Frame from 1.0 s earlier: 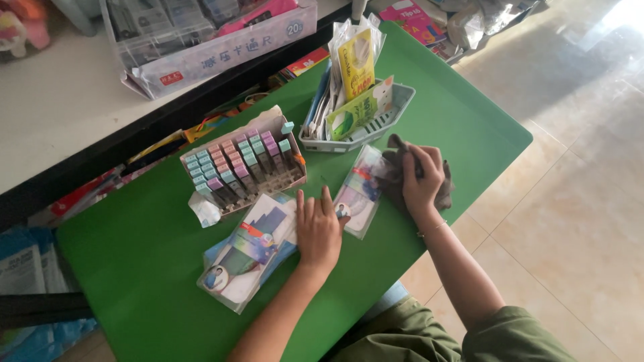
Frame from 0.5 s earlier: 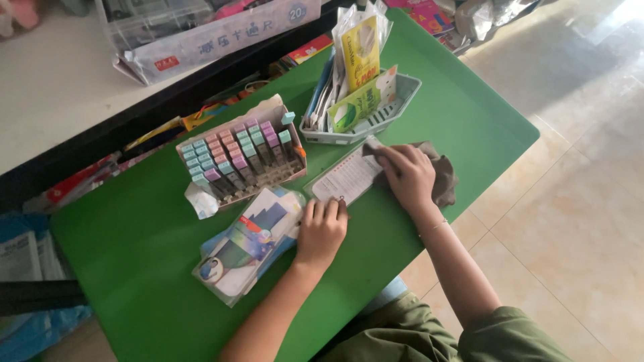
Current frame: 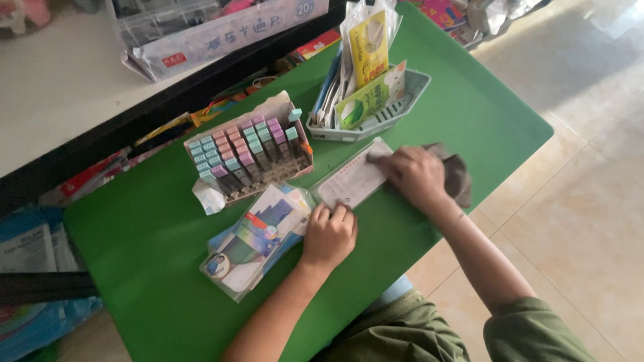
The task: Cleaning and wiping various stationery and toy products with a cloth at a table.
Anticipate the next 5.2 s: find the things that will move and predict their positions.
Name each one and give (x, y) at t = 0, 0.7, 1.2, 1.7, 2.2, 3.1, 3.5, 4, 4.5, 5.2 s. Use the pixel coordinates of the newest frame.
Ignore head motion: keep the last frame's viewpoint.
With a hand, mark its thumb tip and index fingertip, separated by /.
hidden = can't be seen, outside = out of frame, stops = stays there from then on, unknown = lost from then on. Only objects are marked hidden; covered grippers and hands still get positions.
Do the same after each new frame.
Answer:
dark grey-brown cloth: (443, 176) (412, 193) (414, 183) (429, 169) (430, 171) (415, 186) (395, 183) (391, 185) (403, 187) (457, 180)
left hand: (353, 217)/(345, 213) (377, 239)/(348, 217) (372, 237)/(347, 219) (368, 235)/(348, 219) (359, 229)/(351, 227) (353, 235)/(348, 228) (355, 233)/(350, 229) (355, 235)/(351, 234) (356, 232)/(353, 230) (345, 217)/(342, 210)
right hand: (381, 175)/(370, 168) (359, 195)/(355, 187) (356, 189)/(350, 179) (365, 165)/(361, 154) (367, 163)/(366, 156) (351, 187)/(342, 176) (338, 200)/(325, 188) (340, 213)/(323, 202) (350, 218)/(330, 206) (394, 164)/(397, 162)

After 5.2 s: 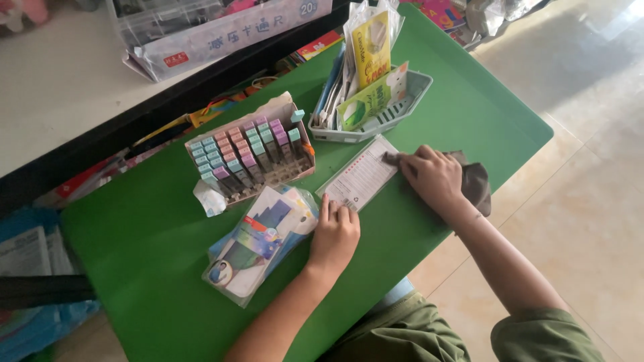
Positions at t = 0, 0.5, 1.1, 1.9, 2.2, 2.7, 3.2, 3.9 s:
dark grey-brown cloth: (461, 183) (439, 188) (418, 189) (456, 169) (465, 168) (455, 182) stops
clear stationery packet with colourful front and white back: (360, 175) (357, 176) (361, 176) (358, 176) (359, 174) (291, 219) (298, 215) (279, 219)
green and white card packet: (372, 99) (372, 99) (372, 99) (372, 99) (372, 99) (372, 99) (372, 99) (388, 119)
left hand: (348, 219)/(346, 212) (349, 227)/(339, 210) (353, 235)/(343, 217) (360, 215)/(339, 183) (345, 204)/(338, 193) (248, 228)/(241, 231) (301, 204)/(286, 203) (357, 131)/(356, 125)
right hand: (397, 166)/(400, 165) (379, 180)/(366, 168) (356, 200)/(341, 190) (399, 182)/(393, 169) (396, 186)/(390, 144) (322, 192)/(319, 170) (346, 157)/(344, 140) (398, 121)/(393, 111)

